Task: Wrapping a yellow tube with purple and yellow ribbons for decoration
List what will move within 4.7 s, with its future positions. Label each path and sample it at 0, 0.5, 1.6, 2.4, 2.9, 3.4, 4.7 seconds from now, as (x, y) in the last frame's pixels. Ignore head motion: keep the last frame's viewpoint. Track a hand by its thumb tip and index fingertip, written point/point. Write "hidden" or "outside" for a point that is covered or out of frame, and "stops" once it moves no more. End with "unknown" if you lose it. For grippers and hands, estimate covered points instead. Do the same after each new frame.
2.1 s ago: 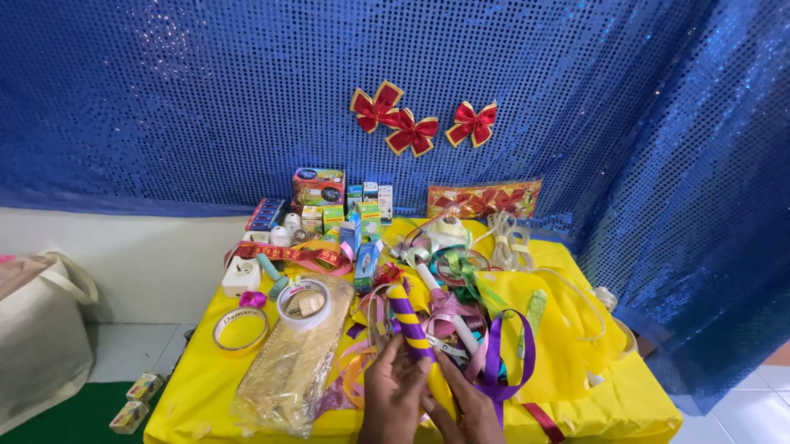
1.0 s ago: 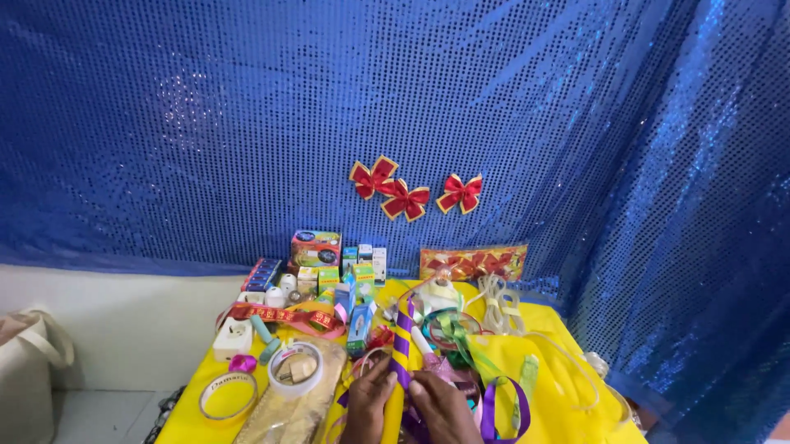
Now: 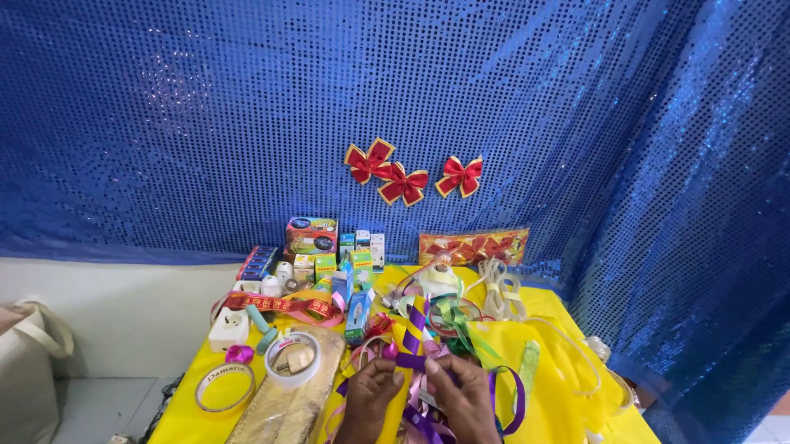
purple ribbon: (411, 361) (406, 363) (408, 368) (417, 371) (415, 371) (418, 377) (419, 384)
left hand: (404, 375)/(401, 370) (393, 370)/(405, 369) (403, 377)/(397, 366) (417, 394)/(413, 372) (416, 393)/(410, 370) (416, 395)/(410, 367) (418, 400)/(411, 372)
right hand: (426, 364)/(423, 380) (417, 373)/(415, 390) (415, 379)/(416, 394) (420, 383)/(422, 400) (421, 383)/(423, 400) (436, 343)/(424, 346) (435, 333)/(421, 328)

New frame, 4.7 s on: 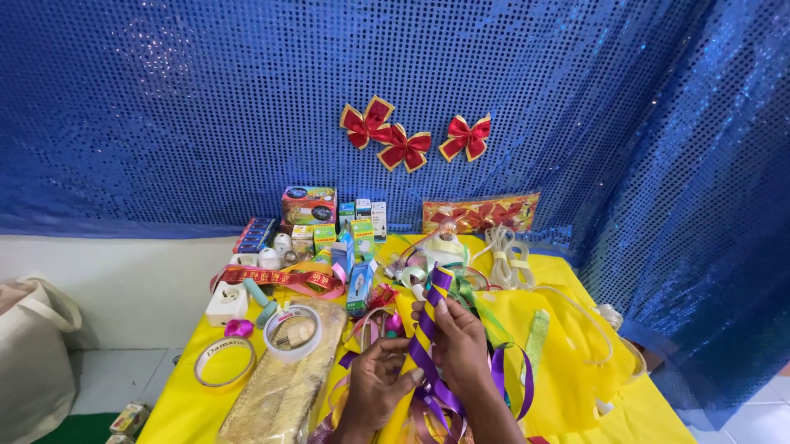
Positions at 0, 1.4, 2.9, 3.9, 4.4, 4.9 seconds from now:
yellow tube: (418, 348) (420, 349) (404, 339) (401, 339) (408, 340) (409, 338)
purple ribbon: (422, 358) (422, 356) (409, 336) (408, 337) (413, 334) (414, 335)
left hand: (422, 373)/(414, 346) (421, 372)/(410, 346) (413, 357)/(400, 338) (401, 353)/(396, 334) (413, 368)/(408, 334) (401, 358)/(402, 334)
right hand: (438, 305)/(424, 300) (426, 324)/(420, 310) (406, 344)/(407, 360) (414, 346)/(411, 361) (419, 342)/(416, 352) (420, 345)/(421, 361)

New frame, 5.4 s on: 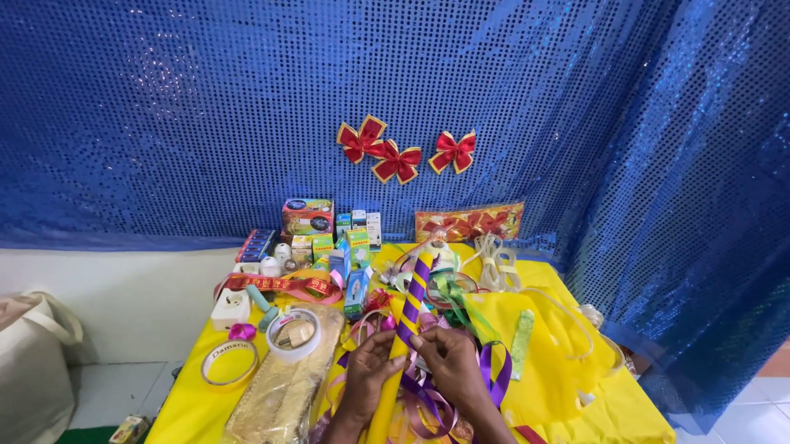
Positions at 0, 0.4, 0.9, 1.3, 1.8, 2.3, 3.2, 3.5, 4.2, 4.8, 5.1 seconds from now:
yellow tube: (404, 335) (409, 332) (408, 333) (406, 331) (412, 327) (402, 324) (404, 327) (396, 325) (396, 329) (395, 326) (389, 328)
purple ribbon: (407, 334) (410, 337) (410, 336) (409, 334) (412, 335) (409, 338) (404, 342) (402, 343) (401, 350) stops
left hand: (404, 360)/(400, 336) (400, 355)/(405, 334) (410, 360)/(407, 333) (402, 357)/(400, 337) (412, 367)/(407, 340) (406, 356)/(394, 337) (401, 358)/(397, 335) (388, 351)/(394, 332) (391, 353)/(396, 330) (381, 345)/(394, 336) (390, 351)/(394, 334)
right hand: (411, 341)/(411, 353) (412, 341)/(417, 353) (416, 342)/(415, 354) (412, 343)/(412, 354) (413, 345)/(415, 353) (416, 352)/(415, 363) (409, 352)/(411, 361) (412, 353)/(414, 363) (410, 360)/(407, 366) (418, 356)/(414, 363) (418, 358)/(417, 357)

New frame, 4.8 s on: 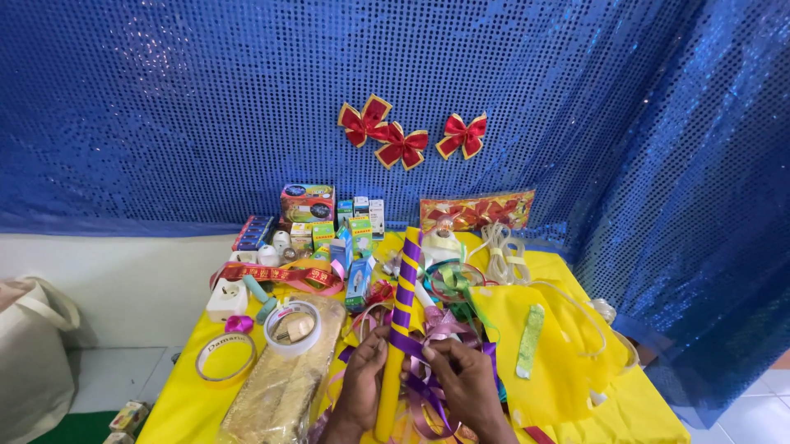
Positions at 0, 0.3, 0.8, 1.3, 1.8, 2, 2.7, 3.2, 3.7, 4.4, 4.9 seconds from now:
yellow tube: (400, 323) (394, 325) (399, 323) (395, 322) (388, 321) (386, 322) (377, 321) (360, 322) (364, 324) stops
left hand: (385, 344)/(399, 333) (395, 350)/(399, 331) (391, 345)/(402, 328) (392, 344)/(402, 325) (384, 339)/(393, 323) (384, 340)/(395, 323) (387, 342)/(393, 315) (365, 334)/(374, 306) (369, 334)/(375, 306) (378, 335)/(380, 316) (378, 336)/(374, 308)
right hand: (425, 356)/(421, 363) (425, 358)/(424, 356) (440, 357)/(437, 358) (440, 361)/(438, 368) (440, 366)/(436, 366) (438, 362)/(437, 364) (437, 357)/(441, 350) (391, 389)/(383, 386) (393, 389)/(392, 374) (417, 379)/(420, 365) (434, 382)/(435, 379)

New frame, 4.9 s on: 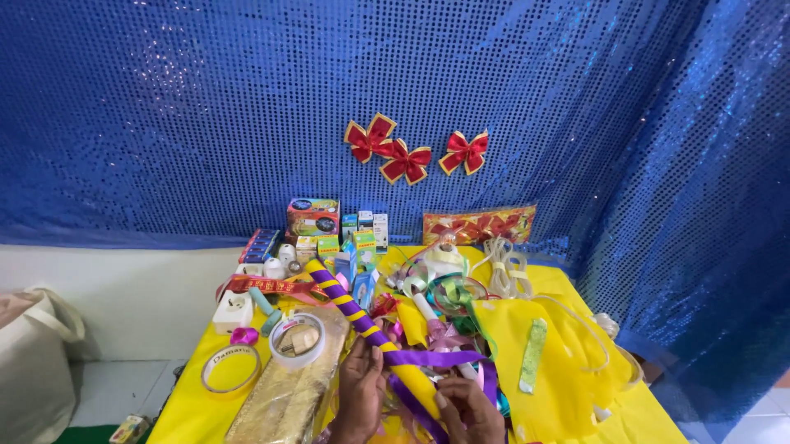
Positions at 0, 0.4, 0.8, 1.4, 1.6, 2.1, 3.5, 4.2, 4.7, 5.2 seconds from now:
yellow tube: (372, 334) (381, 335) (386, 336) (387, 334) (390, 339) (384, 344) (387, 343) (382, 338) (388, 341) (398, 345)
purple ribbon: (405, 358) (402, 363) (402, 373) (405, 374) (405, 378) (400, 371) (412, 367) (414, 368) (417, 376) (413, 391)
left hand: (381, 348)/(377, 320) (386, 353)/(391, 331) (392, 356)/(398, 335) (395, 358)/(397, 340) (392, 359)/(402, 338) (385, 358)/(398, 335) (400, 357)/(399, 323) (401, 357)/(393, 324) (407, 362)/(406, 337) (409, 371)/(413, 347)
right hand: (437, 394)/(438, 392) (426, 371)/(426, 355) (411, 374)/(413, 369) (420, 376)/(423, 383) (418, 376)/(421, 382) (415, 377)/(418, 386) (439, 384)/(429, 385) (428, 391)/(432, 381) (439, 380)/(435, 373) (425, 387)/(433, 402)

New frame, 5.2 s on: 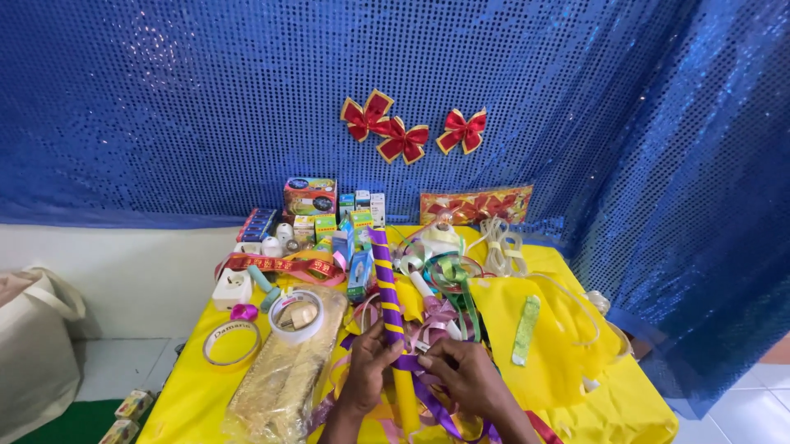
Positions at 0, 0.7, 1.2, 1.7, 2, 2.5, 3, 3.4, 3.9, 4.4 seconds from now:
yellow tube: (393, 318) (394, 308) (381, 299) (380, 303) (373, 300) (355, 300) (262, 230) (370, 279) (399, 297) (401, 294)
purple ribbon: (407, 361) (409, 340) (414, 319) (428, 327) (433, 324) (423, 316) (350, 232) (419, 308) (429, 338) (432, 338)
left hand: (403, 343)/(407, 320) (397, 322)/(404, 290) (396, 310)/(391, 293) (401, 310)/(390, 293) (404, 306)/(394, 289) (386, 304)/(376, 289) (297, 225)/(275, 212) (402, 294)/(401, 280) (429, 329)/(425, 306) (438, 354)/(432, 339)
right hand: (419, 358)/(426, 371) (421, 348)/(432, 367) (427, 352)/(425, 351) (431, 358)/(427, 355) (444, 348)/(443, 367) (470, 329)/(466, 341) (487, 330)/(487, 335) (498, 325)/(497, 320) (442, 350)/(428, 338) (442, 351)/(435, 332)

